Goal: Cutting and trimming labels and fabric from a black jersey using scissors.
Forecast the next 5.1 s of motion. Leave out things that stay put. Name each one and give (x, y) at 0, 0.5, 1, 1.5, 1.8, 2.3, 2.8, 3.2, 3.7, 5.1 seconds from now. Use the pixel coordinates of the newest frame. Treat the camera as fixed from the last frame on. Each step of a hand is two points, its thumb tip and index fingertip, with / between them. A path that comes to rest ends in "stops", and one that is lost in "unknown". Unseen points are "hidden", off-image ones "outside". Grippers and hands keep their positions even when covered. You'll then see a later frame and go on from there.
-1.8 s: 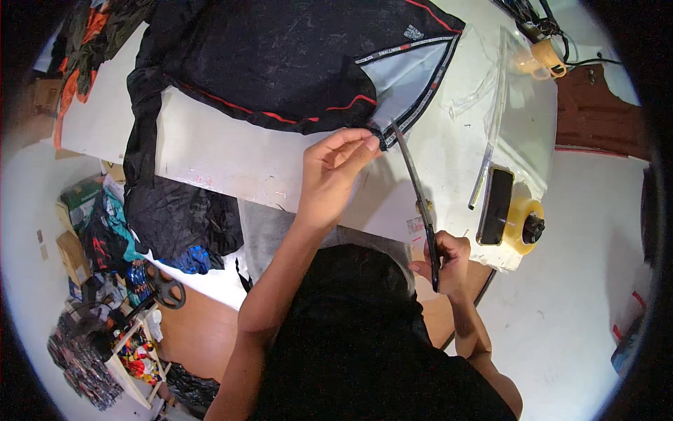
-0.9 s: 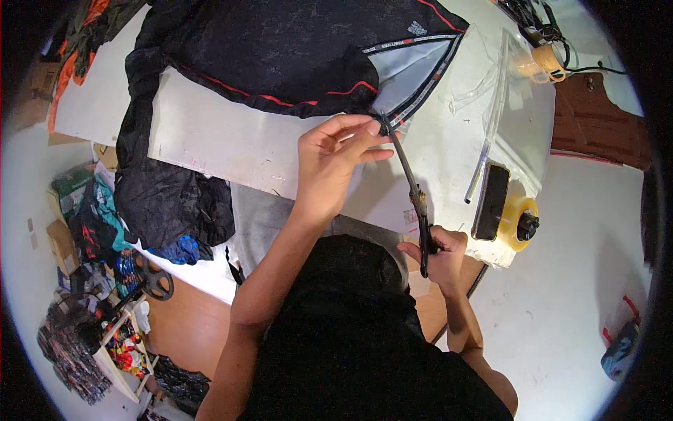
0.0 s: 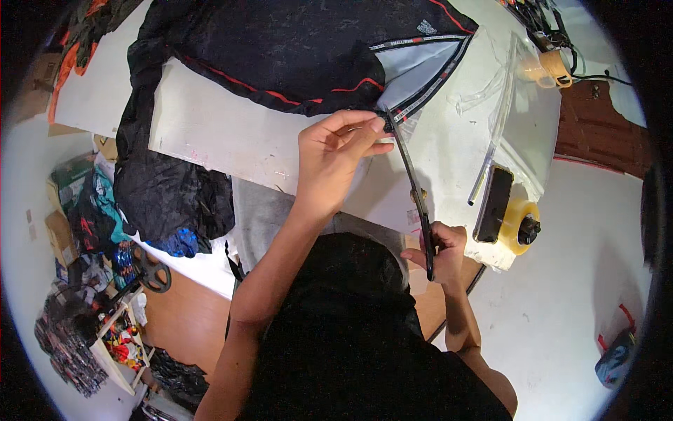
black jersey with red seams: (290, 40) (290, 42) (286, 40) (291, 41) (293, 49) (293, 52) (300, 53) (292, 52) (292, 53) (290, 47)
large black tailor scissors: (419, 197) (419, 199) (420, 189) (420, 169) (423, 176) (410, 190) (429, 166) (461, 59) (484, 60) (465, 67)
left hand: (375, 123)/(380, 117) (377, 126)/(381, 118) (370, 126)/(368, 117) (369, 132)/(372, 118) (351, 111)/(355, 105) (339, 101)/(354, 97) (345, 103)/(360, 93) (363, 115)/(372, 107) (358, 114)/(365, 108) (365, 124)/(372, 120)
right hand: (399, 252)/(429, 248) (399, 254)/(431, 252) (398, 249)/(427, 245) (424, 240)/(425, 238) (429, 238)/(425, 237) (437, 251)/(419, 243) (413, 233)/(421, 227) (383, 119)/(410, 121) (401, 100)/(426, 113) (388, 127)/(418, 129)

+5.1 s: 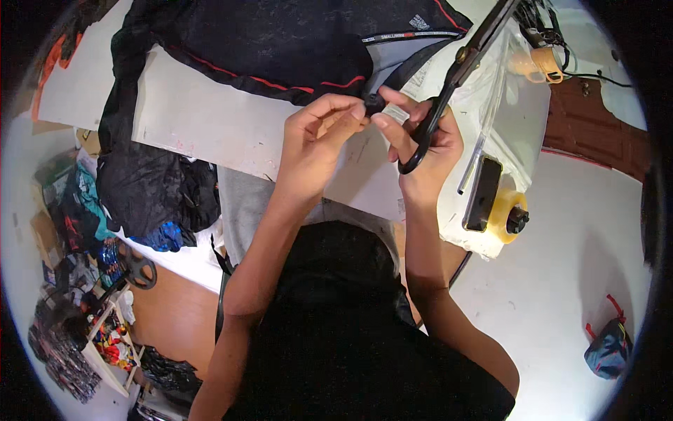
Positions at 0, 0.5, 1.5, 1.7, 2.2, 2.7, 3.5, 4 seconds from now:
black jersey with red seams: (279, 34) (279, 33) (286, 9) (286, 9) (286, 9) (286, 9) (286, 9) (262, 3)
large black tailor scissors: (463, 59) (479, 59) (339, 129) (347, 144) (352, 152) (375, 156) (410, 119) (445, 130)
left hand: (359, 111)/(365, 108) (361, 120)/(364, 115) (313, 112)/(350, 94) (318, 121)/(365, 111) (326, 124)/(380, 128) (362, 142)/(390, 134) (394, 100)/(394, 84) (202, 107)/(197, 81)
right hand: (382, 115)/(412, 118) (416, 97)/(430, 107) (386, 202)/(383, 168) (384, 151)/(379, 140) (380, 156)/(381, 146) (379, 165)/(379, 156) (388, 202)/(394, 193) (439, 186)/(424, 188)

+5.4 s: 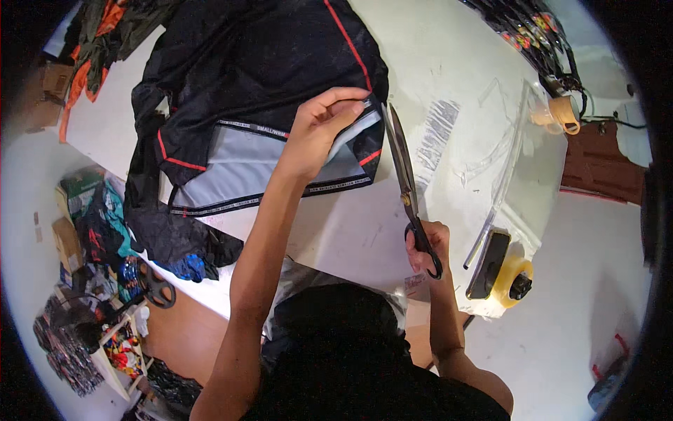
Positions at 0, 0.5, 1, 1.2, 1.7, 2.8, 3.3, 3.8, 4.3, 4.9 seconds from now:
black jersey with red seams: (263, 68) (264, 84) (263, 90) (263, 90) (262, 92) (260, 95) (261, 96) (259, 97) (260, 98) (268, 95)
large black tailor scissors: (408, 198) (415, 198) (417, 201) (419, 201) (435, 205) (419, 207) (438, 207) (420, 213) (439, 198) (496, 118)
left hand: (357, 105)/(365, 95) (362, 106)/(371, 85) (362, 102)/(367, 71) (364, 106)/(367, 72) (359, 104)/(361, 69) (361, 108)/(363, 70) (358, 106)/(359, 72) (359, 105)/(364, 78) (357, 107)/(361, 80) (382, 155)/(383, 122)
right hand: (411, 254)/(412, 247) (424, 254)/(419, 243) (428, 257)/(422, 247) (430, 255)/(424, 246) (442, 258)/(436, 257) (427, 267)/(427, 256) (435, 261)/(434, 258) (431, 274)/(427, 261) (442, 259)/(432, 257) (409, 175)/(445, 177)

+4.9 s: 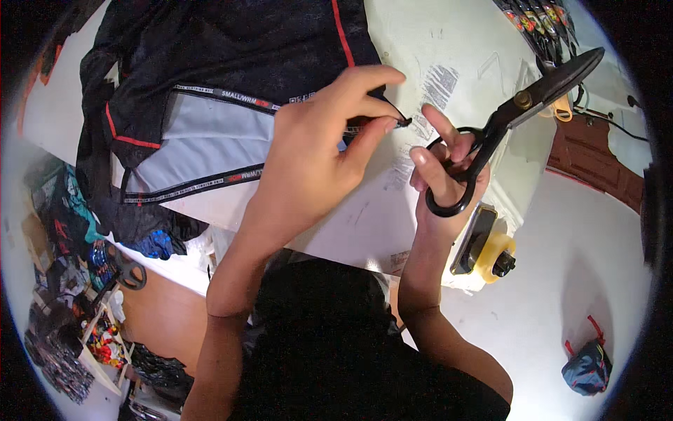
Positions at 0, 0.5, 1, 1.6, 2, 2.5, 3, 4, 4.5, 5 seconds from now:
black jersey with red seams: (237, 47) (238, 51) (185, 48) (212, 39) (204, 41) (211, 35) (212, 33) (202, 49) (206, 43) (225, 37)
large black tailor scissors: (522, 102) (501, 103) (502, 133) (452, 161) (436, 165) (420, 155) (393, 145) (403, 160) (412, 132) (445, 94)
left hand: (385, 124)/(390, 83) (387, 147)/(394, 134) (272, 37)/(264, 25) (288, 117)/(261, 111) (331, 143)/(327, 128) (297, 91)/(295, 81) (301, 88)/(296, 82) (344, 175)/(334, 167) (331, 141)/(348, 131) (372, 150)/(389, 137)
right hand: (412, 149)/(453, 156) (409, 151)/(444, 166) (442, 168)/(460, 183) (406, 208)/(421, 221) (396, 217)/(409, 225) (382, 212)/(398, 221) (362, 210)/(379, 217) (395, 216)/(396, 224) (373, 202)/(389, 204) (382, 152)/(402, 154)

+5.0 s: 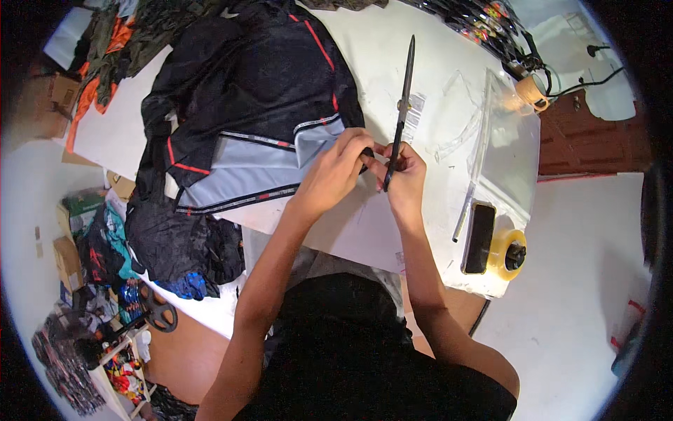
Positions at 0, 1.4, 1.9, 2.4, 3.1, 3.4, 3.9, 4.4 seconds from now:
black jersey with red seams: (258, 89) (270, 101) (270, 105) (267, 113) (267, 116) (264, 116) (261, 122) (256, 127)
large black tailor scissors: (404, 107) (434, 128) (426, 127) (401, 217) (398, 221) (415, 221) (399, 226) (405, 226)
left hand: (361, 159)/(368, 144) (356, 163)/(375, 179) (364, 167)/(370, 171) (357, 155)/(366, 149) (364, 151)/(371, 140) (359, 150)/(368, 139) (356, 149)/(372, 146) (356, 150)/(369, 148)
right hand: (370, 160)/(384, 159) (398, 166)/(410, 166) (386, 171)/(402, 171) (399, 269)/(401, 268) (397, 275)/(409, 274) (407, 278)/(417, 277) stops

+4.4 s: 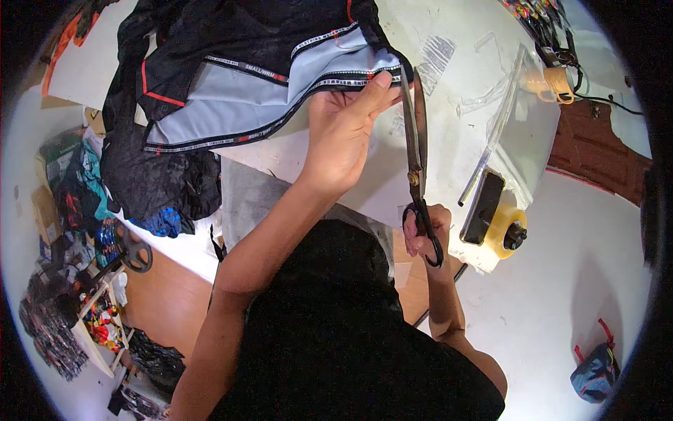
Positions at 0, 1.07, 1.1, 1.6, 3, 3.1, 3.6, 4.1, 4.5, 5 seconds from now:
black jersey with red seams: (250, 34) (248, 44) (248, 44) (255, 22) (251, 22) (249, 23) (240, 24) (289, 9) outside outside
large black tailor scissors: (414, 179) (427, 176) (431, 174) (488, 57) (445, 51) (452, 57) (431, 62) (548, 103) (443, 51) (418, 29)
left hand: (379, 77)/(396, 79) (374, 74)/(390, 74) (373, 74)/(389, 74) (365, 87)/(375, 94) (372, 121)/(367, 122) (367, 120)/(362, 122) (393, 146)/(393, 143) (291, 121)/(280, 74) (389, 64)/(382, 47) (304, 47)/(276, 22)
right hand: (409, 242)/(414, 235) (404, 227)/(418, 233) (405, 225)/(419, 232) (396, 110)/(428, 113) (379, 111)/(406, 114) (389, 115)/(413, 115) (391, 117)/(407, 117) (504, 105)/(506, 117) (407, 94)/(409, 94) (396, 54)/(404, 54)

